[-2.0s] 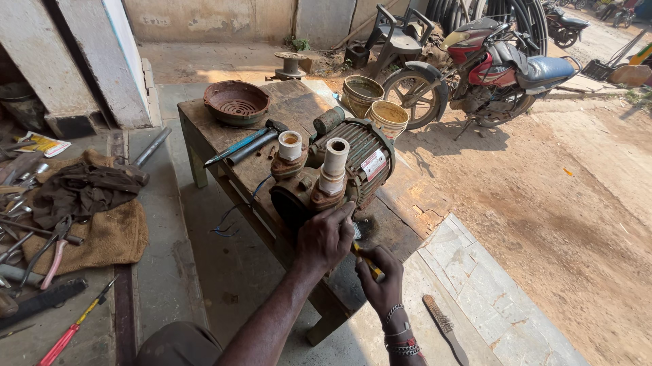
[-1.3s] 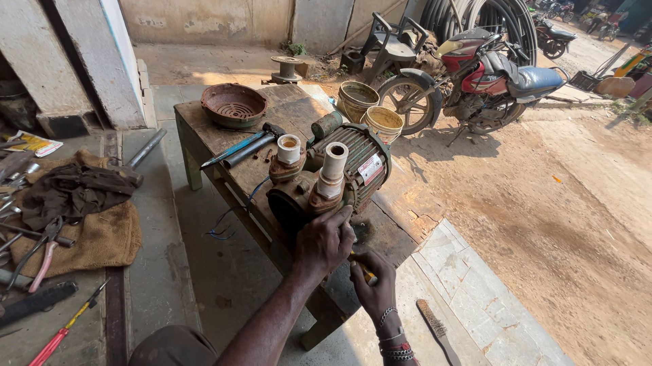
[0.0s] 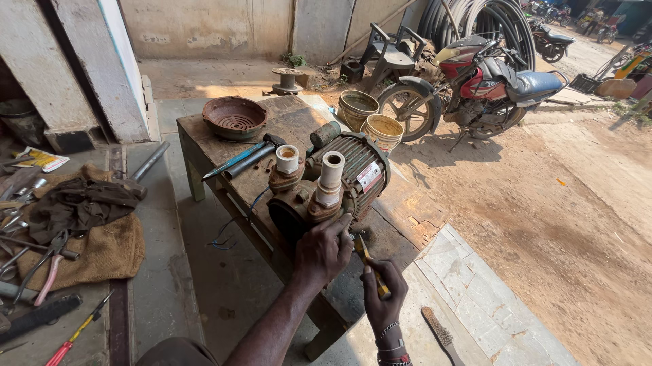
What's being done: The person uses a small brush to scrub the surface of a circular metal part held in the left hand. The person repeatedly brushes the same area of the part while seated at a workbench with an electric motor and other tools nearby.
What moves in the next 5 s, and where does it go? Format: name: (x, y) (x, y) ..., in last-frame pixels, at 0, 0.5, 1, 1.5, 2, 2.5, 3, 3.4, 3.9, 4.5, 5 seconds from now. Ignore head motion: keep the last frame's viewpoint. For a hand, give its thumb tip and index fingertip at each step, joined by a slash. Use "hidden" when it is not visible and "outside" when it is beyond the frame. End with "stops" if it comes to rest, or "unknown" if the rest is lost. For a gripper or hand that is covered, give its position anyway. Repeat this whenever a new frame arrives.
small yellow-handled brush: (372, 266) (364, 267) (359, 276) (364, 270) (365, 270) (369, 269) (370, 267) (362, 268) (363, 271) (362, 268) (357, 267)
right hand: (363, 262)/(362, 259) (354, 272)/(357, 268) (354, 270)/(354, 269) (356, 267)/(358, 268) (359, 264)/(361, 265) (360, 262)/(361, 262) (362, 264)/(364, 264) (355, 267)/(357, 269) (356, 264)/(358, 264) (355, 270)/(358, 271) (355, 269)/(361, 274)

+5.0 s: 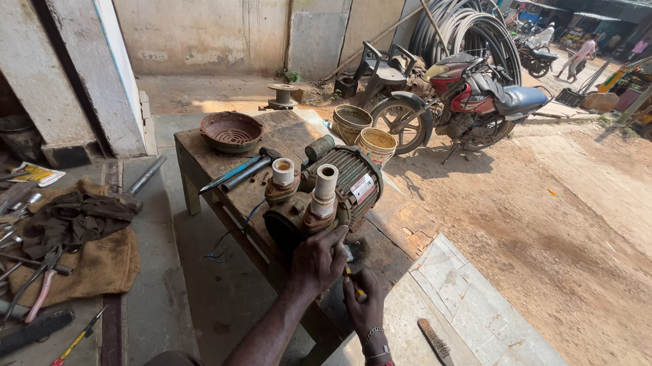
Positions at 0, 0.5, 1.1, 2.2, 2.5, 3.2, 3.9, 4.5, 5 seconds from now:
small yellow-handled brush: (354, 282) (358, 284) (363, 287) (359, 292) (365, 293) (364, 298) (361, 301) (351, 305) (356, 303)
left hand: (341, 248)/(342, 228) (342, 248)/(341, 229) (339, 246)/(341, 226) (341, 251)/(343, 230) (340, 251)/(342, 229) (335, 253)/(339, 231) (334, 257)/(338, 232) (328, 258)/(334, 232) (328, 258)/(333, 234)
right hand: (351, 283)/(357, 288) (355, 283)/(356, 284) (360, 278)/(359, 281) (357, 288)/(356, 292) (361, 287)/(360, 289) (359, 291)/(357, 293) (357, 293)/(354, 295) (353, 299)/(350, 304) (360, 296)/(355, 298)

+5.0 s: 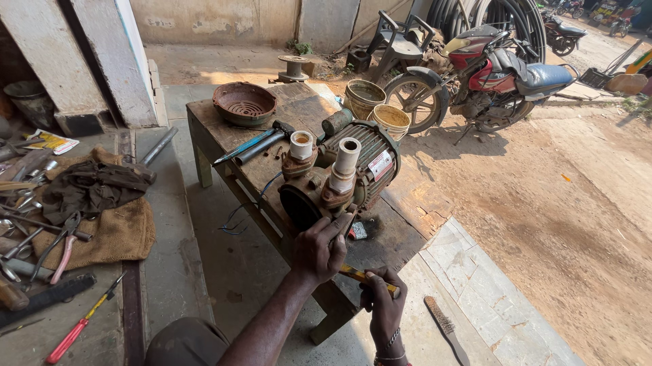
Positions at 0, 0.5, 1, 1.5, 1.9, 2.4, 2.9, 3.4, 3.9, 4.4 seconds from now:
small yellow-handled brush: (368, 279) (374, 278) (379, 294) (384, 293) (390, 286) (377, 273) (381, 274) (383, 269) (381, 265) (374, 275)
circular metal part: (339, 235) (338, 238) (347, 244) (360, 255) (360, 253) hidden hidden hidden hidden hidden
left hand: (342, 233)/(347, 209) (339, 236)/(345, 211) (341, 254)/(348, 215) (368, 228)/(366, 210) (365, 220)/(364, 210) (366, 217)/(359, 219) (367, 219)/(363, 215) stops
right hand: (372, 271)/(367, 273) (377, 271)/(371, 274) (380, 292)/(376, 292) (385, 295)/(380, 292) (389, 282)/(384, 277) (372, 269)/(371, 267) (372, 263)/(372, 262) (374, 262)/(374, 260) (371, 263)/(373, 261) (369, 268)/(367, 265)

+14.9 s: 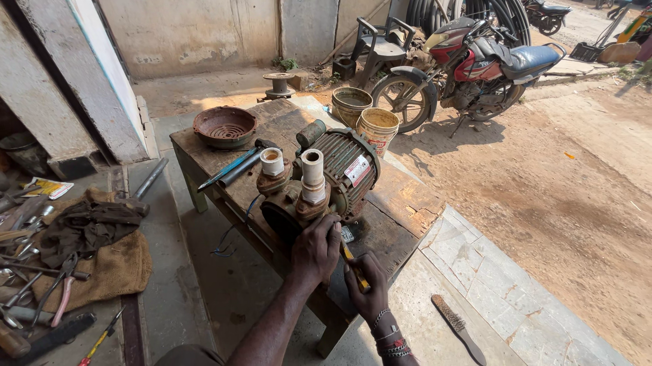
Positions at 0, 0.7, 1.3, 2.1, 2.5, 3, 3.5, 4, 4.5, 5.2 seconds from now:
small yellow-handled brush: (354, 266) (356, 271) (371, 299) (379, 289) (356, 283) (354, 278) (360, 282) (364, 284) (357, 282) (352, 284)
left hand: (338, 224)/(339, 221) (339, 224)/(339, 220) (338, 270)/(332, 233) (336, 232)/(331, 215) (334, 237)/(335, 218) (336, 237)/(336, 219) (335, 242)/(339, 223) (332, 250)/(337, 228) (334, 251)/(338, 229) (337, 246)/(337, 223)
right hand: (346, 270)/(354, 270) (353, 268)/(359, 270) (375, 298)/(368, 291) (378, 285)/(373, 281) (353, 278)/(353, 277) (348, 275)/(349, 275) (355, 275)/(354, 272) (356, 281)/(355, 281) (350, 281)/(350, 280) (349, 278)/(349, 277)

